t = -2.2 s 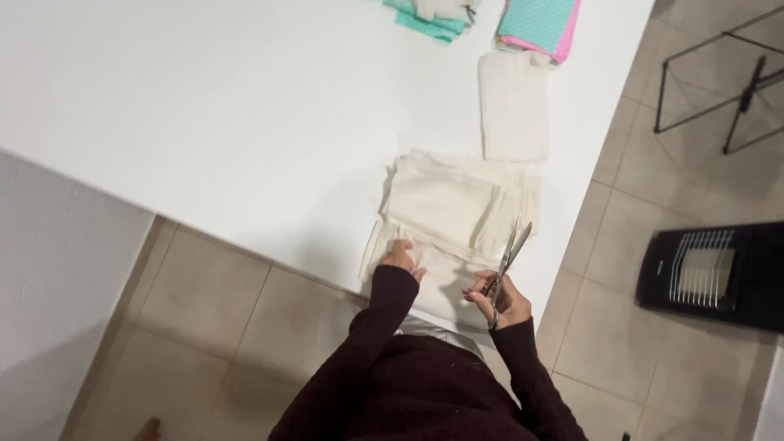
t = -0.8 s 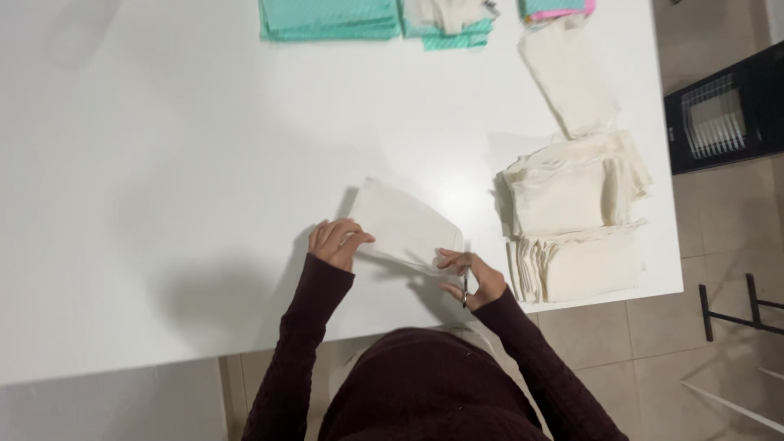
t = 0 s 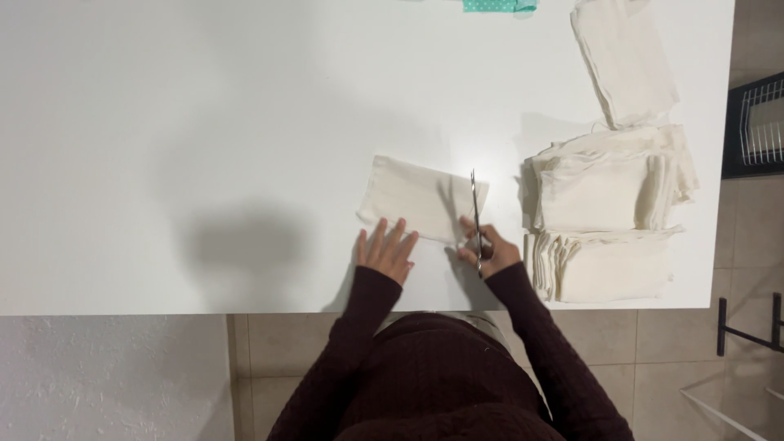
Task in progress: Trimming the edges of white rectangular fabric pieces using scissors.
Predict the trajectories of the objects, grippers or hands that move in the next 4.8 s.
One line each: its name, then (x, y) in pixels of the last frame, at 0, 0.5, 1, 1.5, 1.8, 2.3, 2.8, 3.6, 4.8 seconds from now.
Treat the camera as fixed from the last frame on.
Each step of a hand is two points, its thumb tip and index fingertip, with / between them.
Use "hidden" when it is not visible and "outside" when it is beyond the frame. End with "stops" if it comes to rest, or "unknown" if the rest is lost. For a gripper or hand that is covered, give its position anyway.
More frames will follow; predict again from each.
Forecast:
metal scissors: (477, 223) (453, 289) (412, 288) (405, 287) (403, 286) (404, 273) (406, 257) (402, 233) (493, 204)
white rectangular fabric piece: (423, 201) (424, 204) (439, 205) (439, 206) (436, 202) (438, 201) stops
thin white fabric strip: hidden hidden hidden hidden hidden hidden hidden (387, 222) (345, 229)
left hand: (409, 264)/(414, 234) (371, 252)/(366, 236) (382, 247)/(383, 249) (391, 245)/(387, 248) (387, 247)/(386, 248) (390, 245)/(389, 246) (389, 247)/(389, 247) (389, 251)/(387, 250) (310, 248)/(304, 246)
right hand: (458, 253)/(470, 238) (451, 316)/(461, 317) (401, 313)/(407, 318) (392, 310)/(400, 318) (392, 311)/(400, 321) (391, 297)/(401, 306) (395, 282)/(405, 291) (390, 257)/(404, 268) (472, 225)/(479, 212)

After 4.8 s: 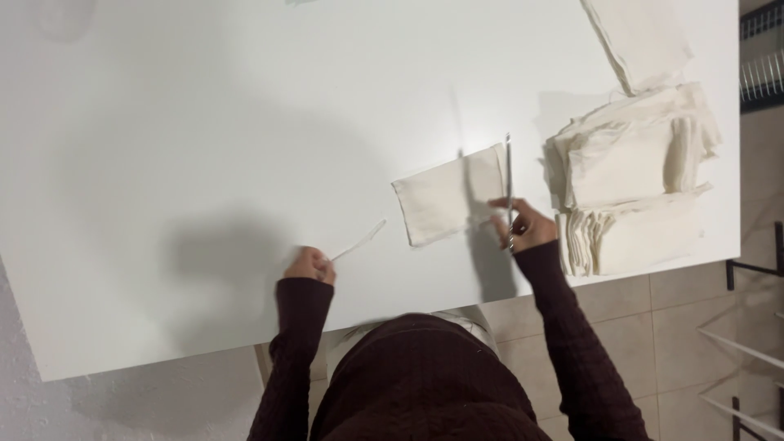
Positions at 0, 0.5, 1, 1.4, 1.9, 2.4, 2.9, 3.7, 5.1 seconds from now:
metal scissors: (510, 196) (509, 235) (493, 253) (489, 298) (488, 295) (483, 297) (475, 290) (463, 275) (441, 242)
left hand: (330, 267)/(323, 266) (397, 227)/(419, 205) (434, 252)/(450, 228) (436, 247)/(454, 240) (447, 273)/(457, 265) (453, 268)/(447, 265) (450, 268)/(447, 266) stops
right hand: (490, 220)/(496, 205) (492, 258)/(494, 243) (475, 272)/(479, 262) (492, 336)/(497, 322) (491, 328)/(496, 320) (487, 331)/(496, 323) (477, 323)/(487, 318) (465, 305)/(475, 303) (443, 273)/(457, 275)

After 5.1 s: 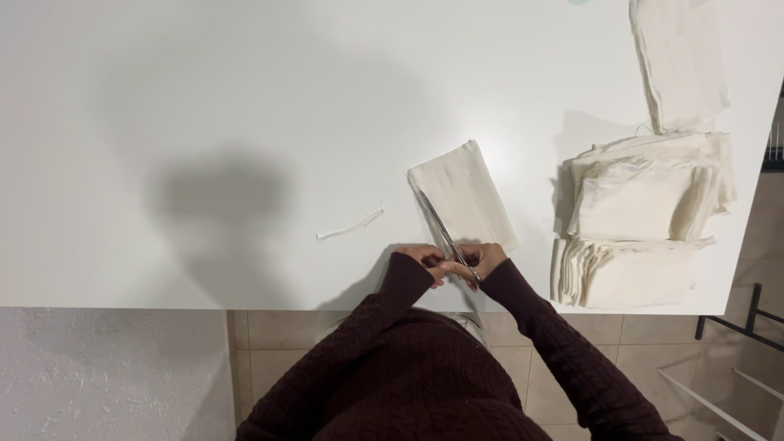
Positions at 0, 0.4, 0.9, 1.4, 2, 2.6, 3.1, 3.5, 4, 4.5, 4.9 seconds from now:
metal scissors: (447, 236) (443, 225) (437, 216) (436, 223) (502, 269) (513, 305) (515, 309) (429, 176) (455, 188) (418, 154) (457, 203)
white rectangular fabric piece: (463, 205) (467, 208) (465, 206) (468, 206) (468, 206) (482, 208) (465, 167) (449, 115) (437, 156) (448, 155) (448, 155)
thin white fabric strip: (352, 228) (352, 228) (352, 228) (352, 228) (382, 221) (343, 83) stops
thin white fabric strip: hidden (426, 221) (423, 218) (415, 240) (401, 171) (385, 91) (384, 93) (347, 54) stops
left hand: (447, 267)/(443, 264) (444, 269)/(440, 271) (443, 272)/(443, 271) (417, 275)/(413, 270) (403, 256)/(407, 219) (492, 175)/(487, 157) (390, 85)/(387, 80) (381, 107)/(377, 101) (369, 97)/(365, 95) (362, 104)/(359, 102) (361, 110)/(324, 45)
right hand: (444, 268)/(457, 271) (443, 257)/(456, 260) (434, 247)/(450, 251) (434, 252)/(448, 252) (487, 296)/(497, 299) (487, 323)/(494, 330) (487, 324)/(492, 331) (409, 201)/(428, 202) (437, 217)/(448, 214) (402, 171)/(413, 183) (439, 228)/(448, 233)

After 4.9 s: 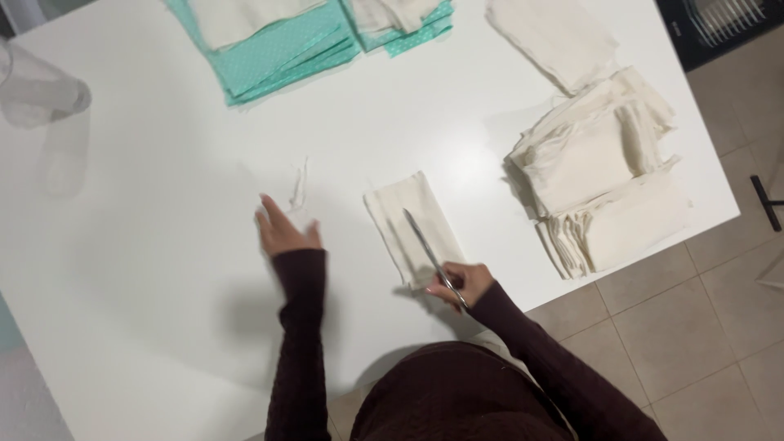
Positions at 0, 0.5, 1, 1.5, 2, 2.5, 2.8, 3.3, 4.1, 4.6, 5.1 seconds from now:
metal scissors: (435, 261) (514, 314) (572, 313) (682, 275) (505, 244) (454, 261) (436, 258) (442, 339) (386, 336) (377, 321) (371, 303)
white rectangular fabric piece: (412, 229) (424, 165) (420, 145) stops
white rectangular fabric piece: (576, 163) (576, 163) (563, 182) (585, 199) (465, 282) (387, 247) stops
left hand: (317, 225)/(262, 197) (464, 205)/(459, 165) (533, 180)/(533, 167) (576, 227)/(582, 216) (441, 284)/(459, 264) (384, 305)/(391, 299) (351, 310)/(360, 285) (360, 303)/(359, 307) (356, 310)/(356, 310) stops
right hand: (428, 292)/(441, 290) (495, 342)/(508, 343) (548, 341)/(559, 339) (619, 290)/(657, 274) (494, 285)/(498, 254) (467, 270)/(464, 257) (446, 281)/(440, 254) (444, 364)/(457, 365) (380, 366)/(400, 372) (370, 350)/(390, 357) (365, 333)/(385, 340)

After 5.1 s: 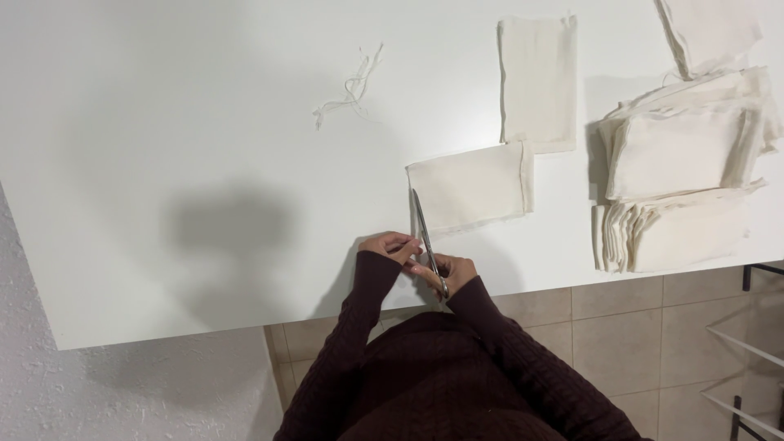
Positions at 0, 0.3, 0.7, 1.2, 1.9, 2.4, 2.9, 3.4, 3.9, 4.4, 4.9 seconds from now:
metal scissors: (428, 243) (427, 234) (426, 226) (423, 215) (545, 183) (544, 247) (525, 256) (518, 293) (511, 324) (501, 320) (481, 300)
white rectangular fabric piece: (469, 189) (470, 188) (471, 187) (472, 185) (463, 188) (479, 204) stops
thin white fabric strip: hidden hidden (413, 213) (413, 212) (289, 146) (292, 159) stops
left hand: (418, 243)/(414, 244) (419, 242)/(414, 243) (417, 244)/(414, 244) (415, 245)/(413, 244) (328, 177)/(296, 154) (455, 216)/(461, 207) (481, 253)/(464, 205) (466, 252)/(446, 252) (470, 270)/(459, 269) (468, 269)/(452, 258) (463, 268)/(453, 264)
right hand: (415, 271)/(432, 284) (412, 259)/(425, 273) (413, 250)/(427, 264) (411, 238)/(426, 255) (528, 209)/(531, 197) (528, 275)/(527, 261) (515, 281)/(510, 270) (516, 324)/(520, 316) (512, 356)/(517, 351) (498, 351)/(505, 349) (476, 330)/(482, 330)

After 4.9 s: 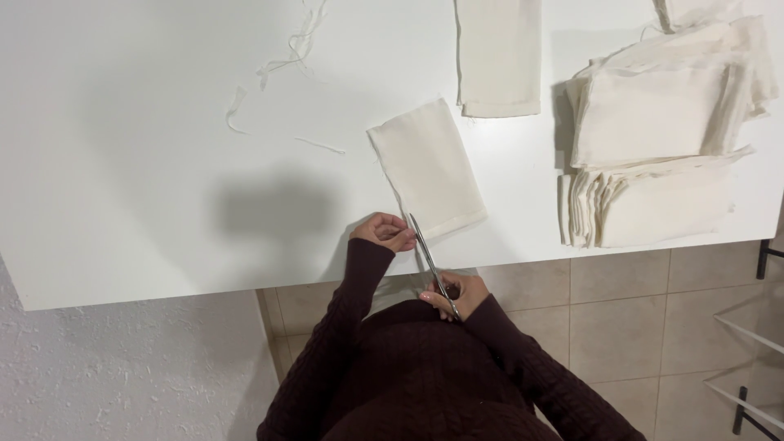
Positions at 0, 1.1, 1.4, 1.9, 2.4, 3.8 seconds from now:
metal scissors: (432, 266) (421, 255) (417, 248) (412, 232) (404, 214) (392, 172)
thin white fabric strip: hidden hidden hidden (382, 196) (378, 189) (374, 173)
left hand: (412, 232)/(404, 229) (402, 232)/(383, 228) (400, 232)/(382, 228) (396, 231)/(381, 226) (398, 232)/(382, 226) (398, 237)/(386, 231)
right hand: (424, 297)/(433, 298) (409, 282)/(424, 289) (407, 276)/(421, 285) (403, 258)/(416, 269) (393, 239)/(409, 252) (384, 198)/(399, 211)

